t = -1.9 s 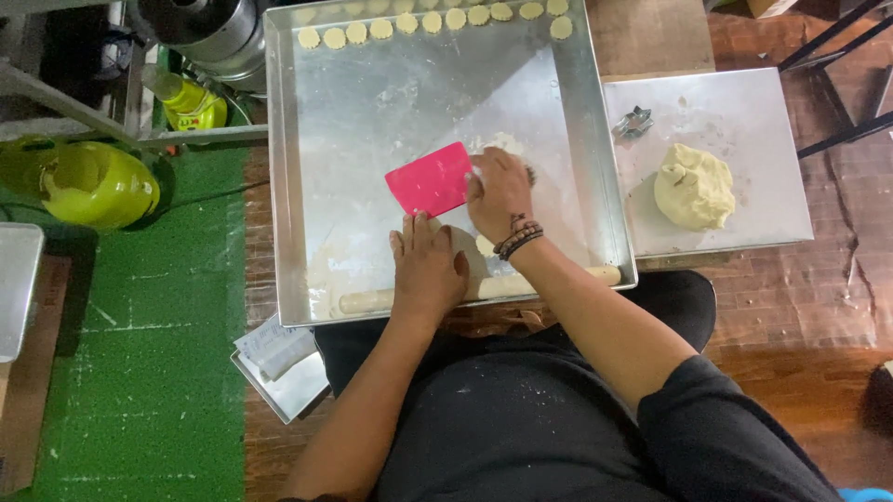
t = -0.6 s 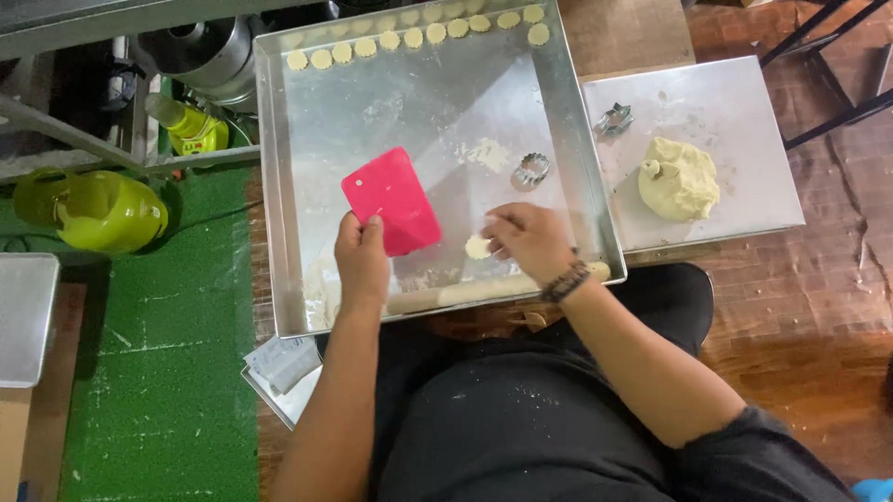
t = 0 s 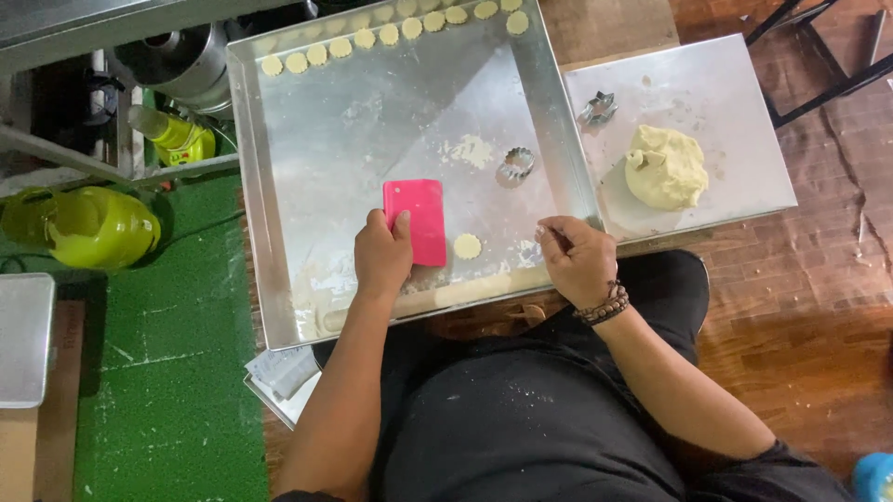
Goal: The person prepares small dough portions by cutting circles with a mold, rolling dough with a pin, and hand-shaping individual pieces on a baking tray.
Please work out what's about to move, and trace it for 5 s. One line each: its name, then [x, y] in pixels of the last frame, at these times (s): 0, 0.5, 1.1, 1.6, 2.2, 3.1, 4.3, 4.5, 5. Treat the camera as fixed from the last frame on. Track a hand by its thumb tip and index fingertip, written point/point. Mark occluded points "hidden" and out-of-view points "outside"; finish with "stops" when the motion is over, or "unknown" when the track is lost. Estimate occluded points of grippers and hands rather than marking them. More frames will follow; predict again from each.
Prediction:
pink plastic dough scraper: [416, 222] [427, 241] [434, 209] [445, 225] [467, 213] [474, 130] [474, 63] [478, 72] [468, 66]
scalloped dough disc: [467, 247] [467, 247] [470, 245] [469, 247] [489, 227] [496, 112] [493, 39] stops
left hand: [402, 213]/[397, 229] [414, 234]/[402, 249] [422, 205]/[411, 219] [436, 222]/[419, 236] [448, 208]/[443, 224] [409, 179]/[402, 195] stops
right hand: [543, 230]/[543, 226] [544, 229]/[541, 228] [540, 232]/[539, 228] [539, 229]/[537, 226] [540, 231]/[537, 227] [517, 138]/[510, 145] [493, 64]/[502, 81] [512, 66]/[517, 80] [498, 64]/[500, 84]

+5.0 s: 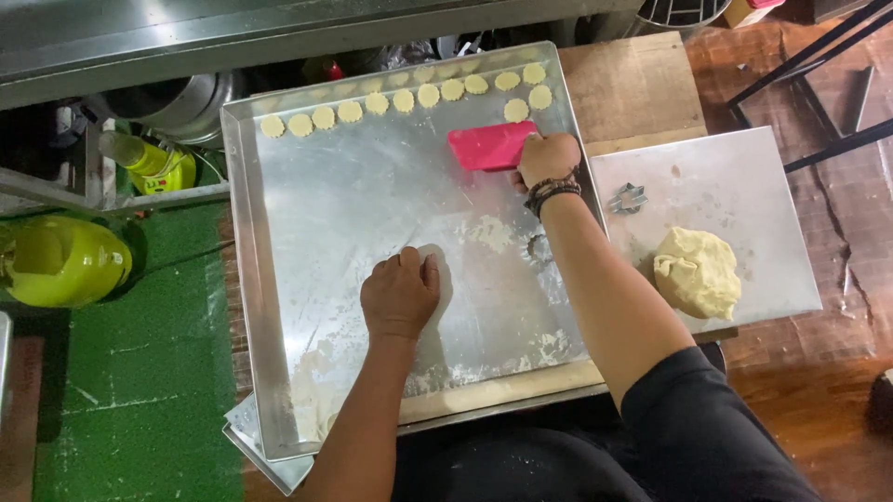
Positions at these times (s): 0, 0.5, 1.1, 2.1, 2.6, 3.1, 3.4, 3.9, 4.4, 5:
pink plastic dough scraper: [491, 146] [490, 142] [434, 206] stops
right hand: [520, 142]/[519, 158] [519, 138]/[516, 155] [474, 210]/[474, 216] [651, 256]/[646, 239] [632, 259]/[621, 249] [725, 252]/[717, 235] [679, 278]/[694, 252] [688, 244]/[685, 232] [698, 271]/[697, 247] [693, 252]/[677, 248]

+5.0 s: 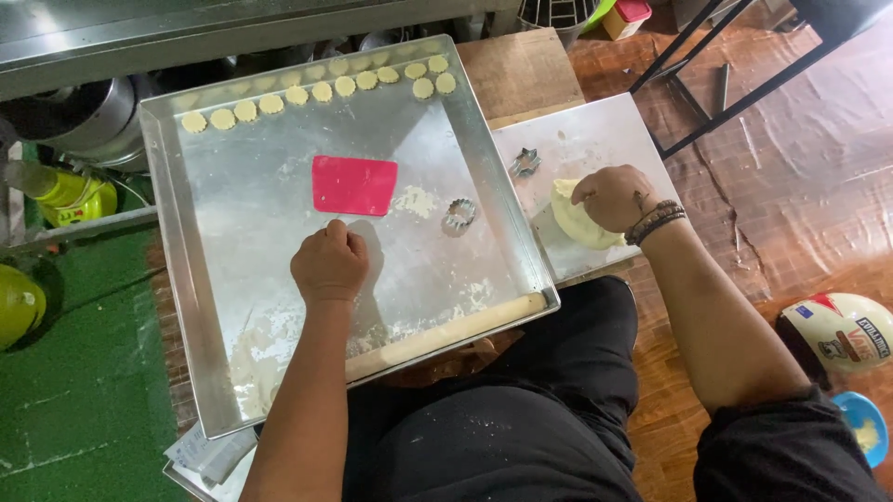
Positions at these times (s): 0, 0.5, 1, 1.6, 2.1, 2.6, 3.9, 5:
small piece of dough: hidden hidden hidden [619, 212] hidden hidden hidden [431, 288]
left hand: [344, 235]/[342, 248] [345, 234]/[343, 247] [344, 235]/[342, 248] [344, 234]/[342, 247] [345, 234]/[342, 248] [345, 233]/[344, 247] [421, 271]/[421, 251] [415, 286]/[420, 281]
right hand: [585, 199]/[574, 200] [604, 208]/[590, 199] [586, 219]/[581, 202] [610, 197]/[592, 187] [593, 210]/[593, 209] [603, 209]/[587, 191] [418, 281]/[416, 267] [422, 294]/[416, 282]

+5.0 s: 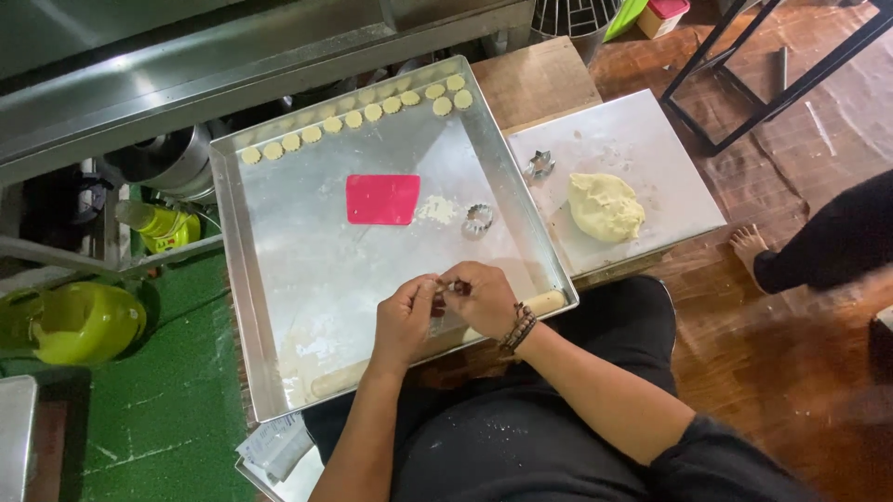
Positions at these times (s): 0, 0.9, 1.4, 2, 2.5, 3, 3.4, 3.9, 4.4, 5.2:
small piece of dough: [449, 286] [431, 295] [433, 296] [426, 301] [439, 293] stops
left hand: [432, 283]/[439, 279] [431, 301]/[435, 286] [440, 293]/[439, 288] [422, 304]/[429, 299] [429, 305]/[437, 287] [439, 305]/[436, 288] [426, 298]/[427, 293] [426, 302]/[435, 298] [440, 303]/[445, 297] [425, 301]/[428, 301]
right hand: [443, 292]/[437, 281] [441, 297]/[431, 284] [439, 302]/[435, 291] [432, 305]/[431, 285] [441, 292]/[440, 281] [448, 296]/[440, 287] [440, 312]/[426, 284] [437, 308]/[434, 291] [446, 294]/[443, 290] [433, 313]/[432, 292]

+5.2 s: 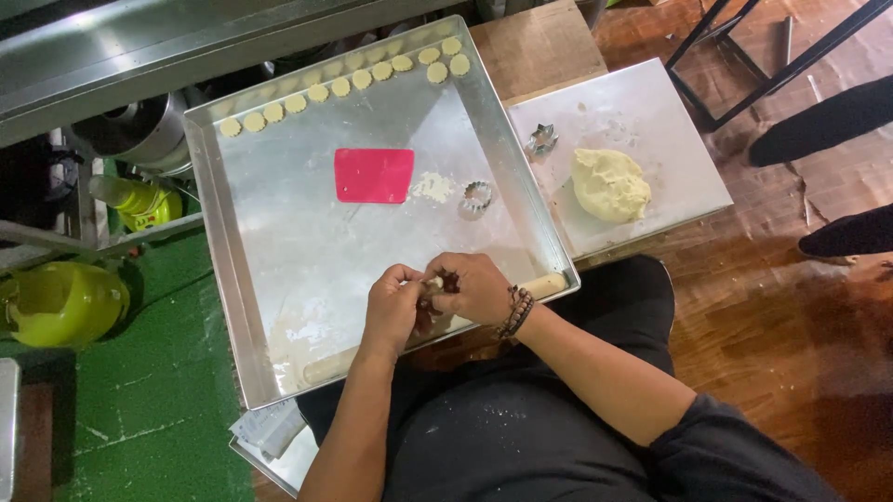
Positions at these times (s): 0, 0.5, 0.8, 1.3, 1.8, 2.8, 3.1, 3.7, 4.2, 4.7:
right hand: [430, 297]/[429, 275] [436, 274]/[434, 271] [442, 266]/[437, 265] [426, 271]/[425, 264] [430, 280]/[429, 271] [425, 294]/[422, 282] [429, 287]/[431, 280] [434, 276]/[435, 272] stops

